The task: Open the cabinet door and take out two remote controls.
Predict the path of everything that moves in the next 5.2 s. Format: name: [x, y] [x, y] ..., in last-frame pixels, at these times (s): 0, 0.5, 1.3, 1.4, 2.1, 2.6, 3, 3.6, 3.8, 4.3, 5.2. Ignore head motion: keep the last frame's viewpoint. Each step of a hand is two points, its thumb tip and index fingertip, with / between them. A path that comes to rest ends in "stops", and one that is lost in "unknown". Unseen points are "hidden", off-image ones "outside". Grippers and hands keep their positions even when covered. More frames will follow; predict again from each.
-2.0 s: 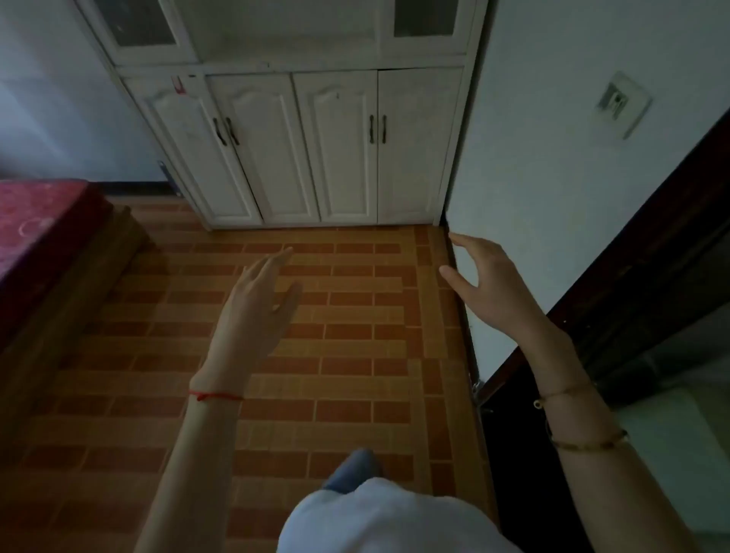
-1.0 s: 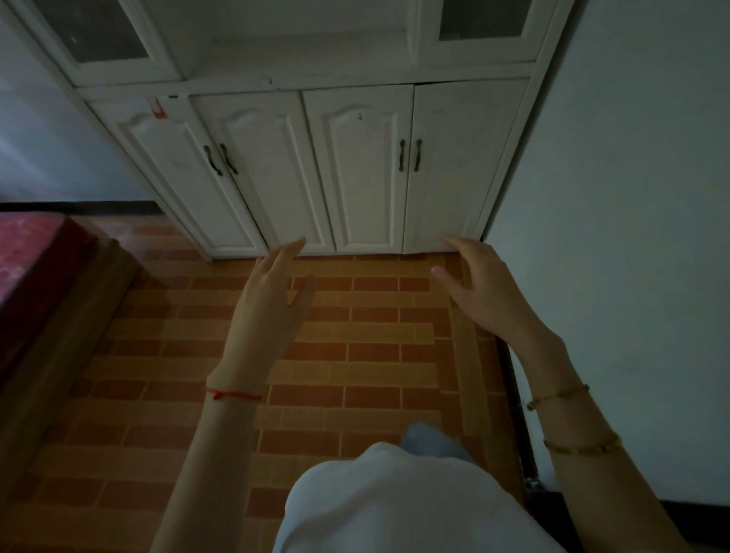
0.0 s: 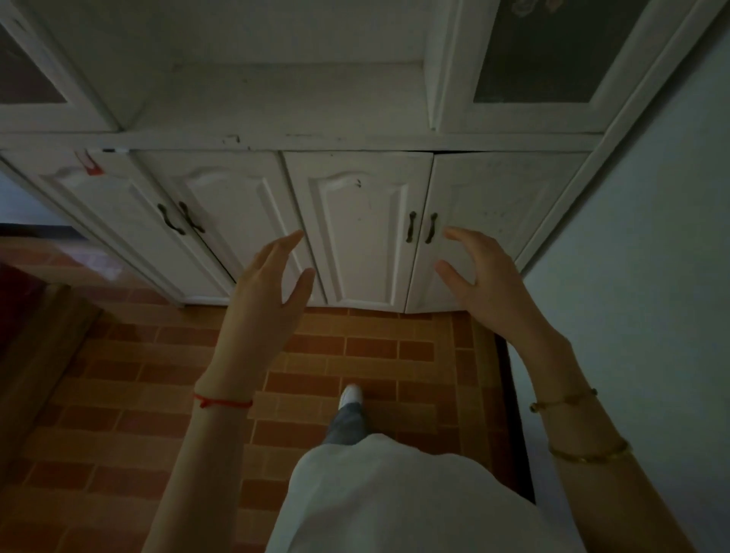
white cabinet door with glass pane: [553, 51] [553, 51] [553, 51] [553, 51] [553, 51] [553, 51] outside outside outside outside outside
left hand: [312, 270]/[301, 230] [314, 159]/[311, 130] [346, 100]/[350, 74] [359, 77]/[363, 49] outside outside outside outside outside outside outside
right hand: [436, 260]/[444, 227] [398, 172]/[411, 150] [423, 98]/[442, 76] [438, 67]/[457, 42] outside outside outside outside outside outside unknown

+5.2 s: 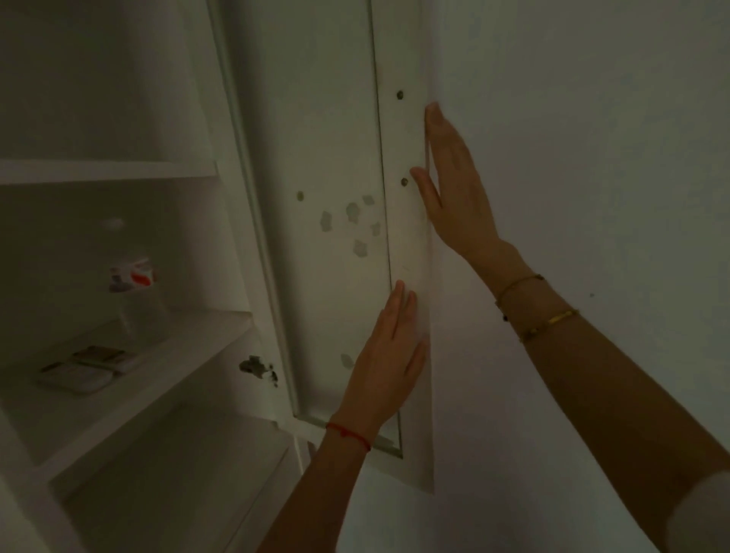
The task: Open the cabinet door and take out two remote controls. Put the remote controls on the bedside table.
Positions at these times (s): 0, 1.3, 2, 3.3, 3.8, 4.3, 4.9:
white cabinet door with glass pane: [325, 182] [319, 236] stops
white remote control with screen: [74, 377] [74, 377] [67, 370] [67, 381] [167, 496] outside outside
white remote control with many grey buttons: [108, 360] [108, 360] [100, 358] [103, 360] [189, 462] outside outside
left hand: [424, 336]/[411, 290] [307, 335]/[285, 307] [109, 361]/[89, 366] [118, 366]/[100, 373] [248, 470]/[216, 482] outside outside
right hand: [419, 162]/[439, 113] [320, 247]/[311, 217] [130, 331]/[139, 326] [133, 354]/[133, 359] [255, 448]/[241, 442] outside/[366, 545] outside

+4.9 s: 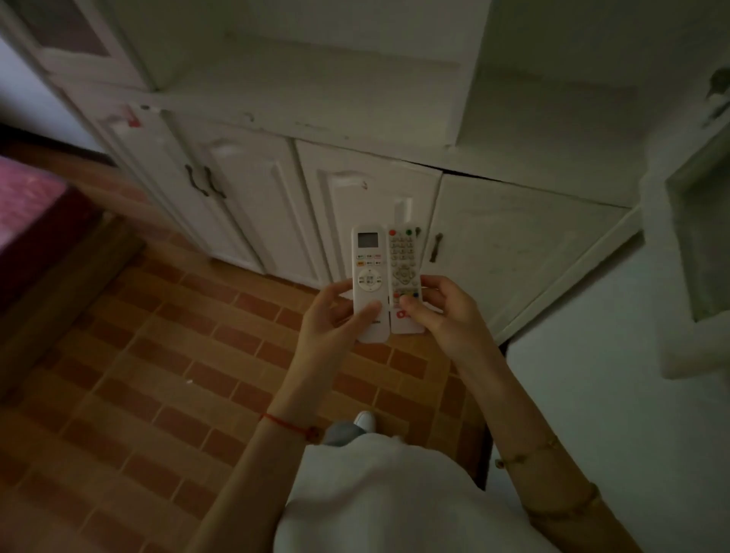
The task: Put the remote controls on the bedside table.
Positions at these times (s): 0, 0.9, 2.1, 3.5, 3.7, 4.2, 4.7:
white remote control with screen: [370, 283] outside outside hidden outside outside outside
white remote control with many grey buttons: [404, 279] outside outside hidden outside outside outside
left hand: [378, 305]/[365, 285] outside outside unknown
right hand: [401, 294]/[407, 278] outside outside outside outside outside outside

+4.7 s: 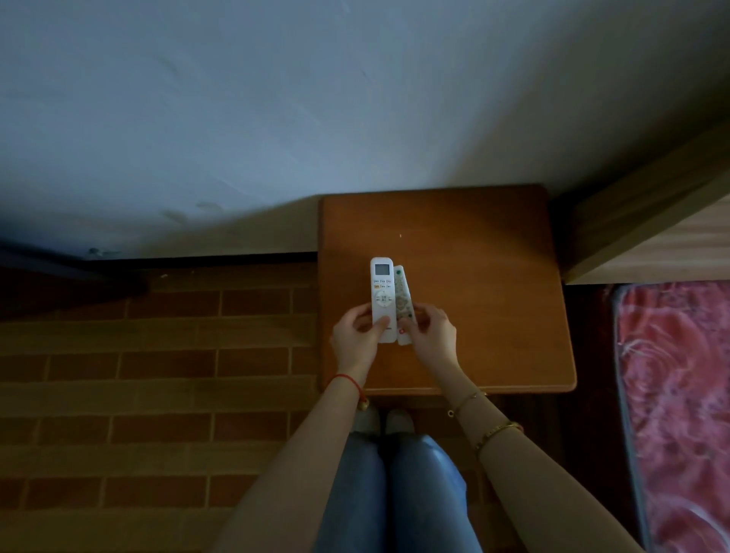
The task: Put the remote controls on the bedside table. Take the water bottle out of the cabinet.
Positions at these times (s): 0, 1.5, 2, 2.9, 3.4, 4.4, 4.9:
white remote control with screen: [383, 299] [385, 330] [385, 330] [385, 330] hidden hidden hidden
white remote control with many grey buttons: [404, 302] [411, 326] [411, 326] [411, 326] hidden hidden hidden
left hand: [387, 319]/[371, 305] [352, 353]/[344, 323] [196, 517]/[192, 415] unknown
right hand: [404, 320]/[413, 306] [428, 351]/[444, 321] [473, 465]/[491, 360] unknown

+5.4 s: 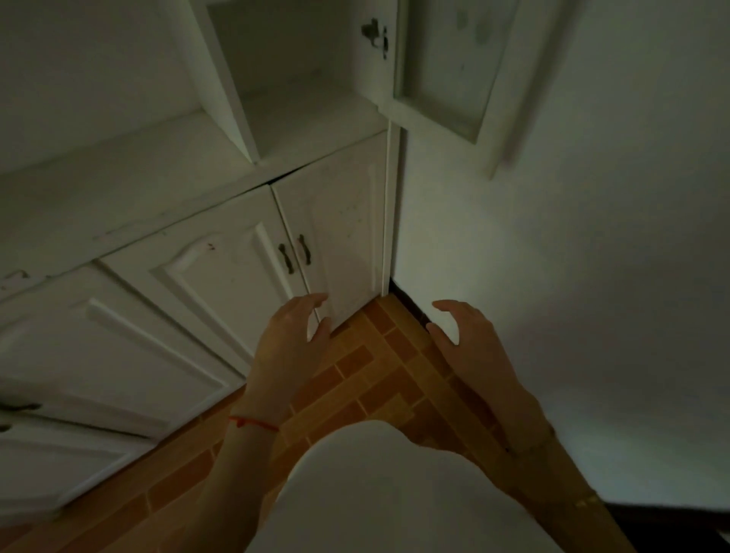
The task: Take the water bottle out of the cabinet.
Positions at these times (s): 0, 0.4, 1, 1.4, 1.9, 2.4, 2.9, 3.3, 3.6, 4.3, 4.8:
clear water bottle with red and white label: hidden hidden outside outside outside outside outside outside outside [329, 149] [318, 188]
left hand: [329, 316]/[327, 293] [329, 232]/[326, 215] [327, 36]/[320, 16] outside outside outside outside outside [321, 57]/[307, 44] [349, 200]/[333, 186] [344, 235]/[327, 219]
right hand: [431, 322]/[434, 305] [417, 231]/[419, 217] [388, 13]/outside outside outside outside outside outside outside [340, 109]/[329, 91] [324, 153]/[310, 135]

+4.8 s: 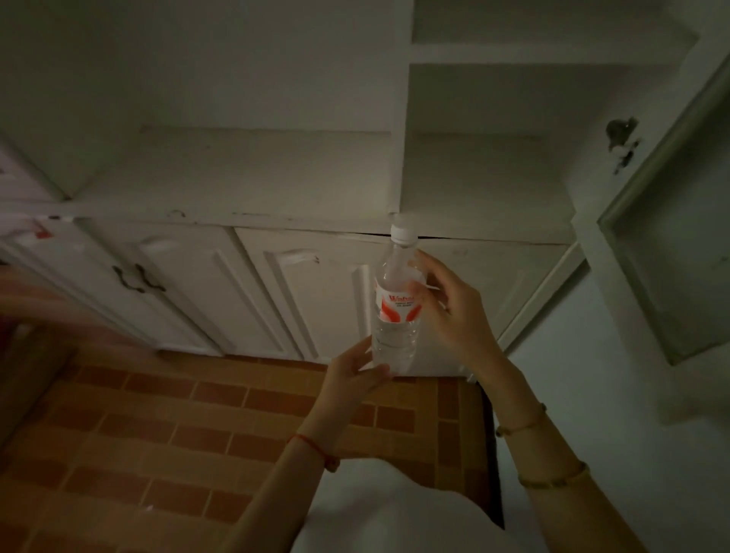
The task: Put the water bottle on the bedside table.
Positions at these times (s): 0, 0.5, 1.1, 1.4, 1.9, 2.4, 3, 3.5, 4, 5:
clear water bottle with red and white label: [398, 302] [239, 364] outside outside outside hidden hidden hidden hidden hidden
left hand: [389, 370]/[388, 338] [267, 430]/[255, 402] outside outside outside unknown
right hand: [410, 284]/[414, 251] [226, 351]/[221, 312] outside outside unknown

